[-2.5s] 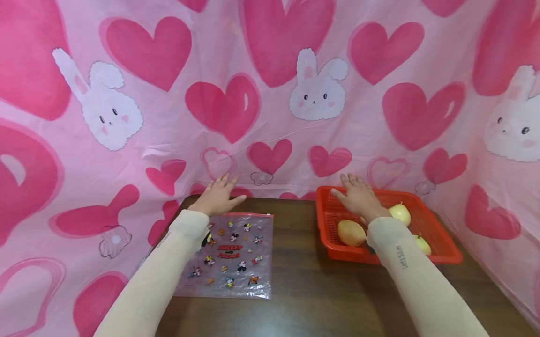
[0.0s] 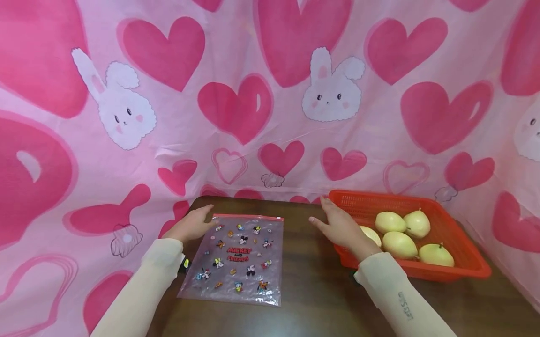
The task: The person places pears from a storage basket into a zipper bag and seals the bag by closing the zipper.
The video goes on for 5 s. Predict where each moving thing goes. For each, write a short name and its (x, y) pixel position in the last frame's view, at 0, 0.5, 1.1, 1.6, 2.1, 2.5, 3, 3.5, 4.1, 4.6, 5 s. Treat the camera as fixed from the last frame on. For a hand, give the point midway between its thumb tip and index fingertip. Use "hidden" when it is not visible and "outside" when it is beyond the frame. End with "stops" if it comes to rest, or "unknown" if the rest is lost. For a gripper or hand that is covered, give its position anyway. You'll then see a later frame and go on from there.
clear cartoon-print zipper bag: (239, 257) (239, 257) (239, 257) (239, 257) (242, 257) (244, 258) (245, 262) (245, 263) (246, 260) (246, 257) (247, 250)
left hand: (214, 215) (210, 222) (208, 228) (207, 230) (213, 229) (212, 229) (213, 230) (212, 225) (212, 219) (212, 212) (209, 203)
right hand: (316, 209) (295, 224) (291, 234) (285, 239) (278, 242) (278, 239) (283, 233) (286, 232) (286, 228) (288, 221) (289, 216)

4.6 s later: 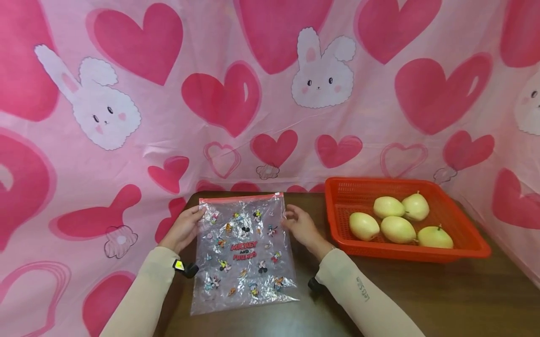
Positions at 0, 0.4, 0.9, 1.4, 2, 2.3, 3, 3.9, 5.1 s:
clear cartoon-print zipper bag: (243, 252) (244, 245) (240, 232) (237, 207) (250, 222) (256, 234) (254, 245) (260, 251) (239, 196)
left hand: (206, 208) (202, 200) (199, 186) (199, 170) (216, 182) (225, 193) (228, 203) (252, 203) (217, 152)
right hand: (284, 214) (285, 209) (286, 203) (285, 195) (279, 188) (275, 183) (270, 198) (267, 192) (271, 192)

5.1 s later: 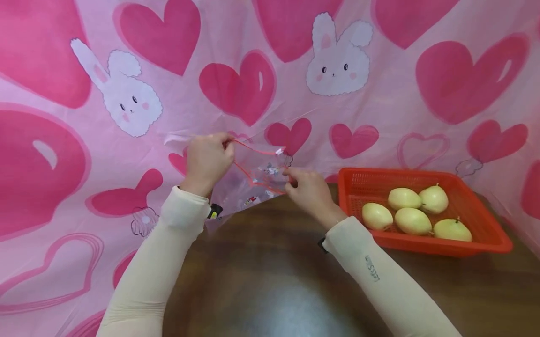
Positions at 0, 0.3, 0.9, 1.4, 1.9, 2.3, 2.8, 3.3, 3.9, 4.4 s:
clear cartoon-print zipper bag: (251, 183) (265, 191) (268, 208) (268, 211) (275, 221) (278, 224) (275, 229) (279, 225) stops
left hand: (231, 140) (257, 161) (272, 167) (276, 171) (281, 193) (284, 207) (282, 202) (281, 200) (279, 198) (278, 193)
right hand: (283, 180) (286, 188) (281, 228) (286, 226) (298, 232) (301, 236) (295, 230) (296, 215) (301, 215) (312, 217)

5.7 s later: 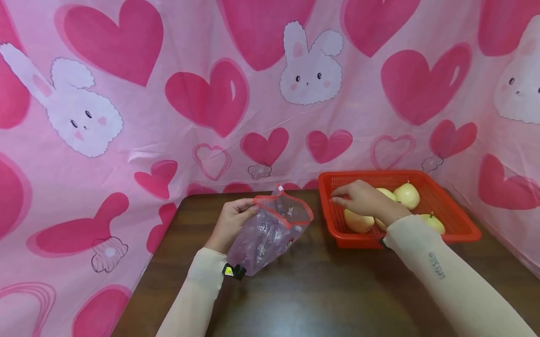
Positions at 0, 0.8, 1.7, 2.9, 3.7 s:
right hand: (333, 202) (343, 195) (341, 211) (347, 221) (354, 225)

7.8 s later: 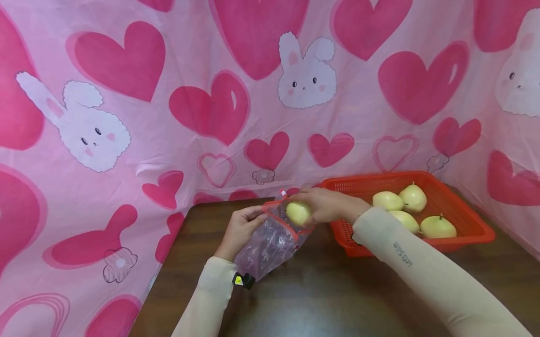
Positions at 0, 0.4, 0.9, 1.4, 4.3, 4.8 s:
yellow pear: (299, 213) (295, 216) (290, 222) (285, 227) hidden (258, 240)
right hand: (296, 217) (292, 220) (284, 226) (274, 226) unknown

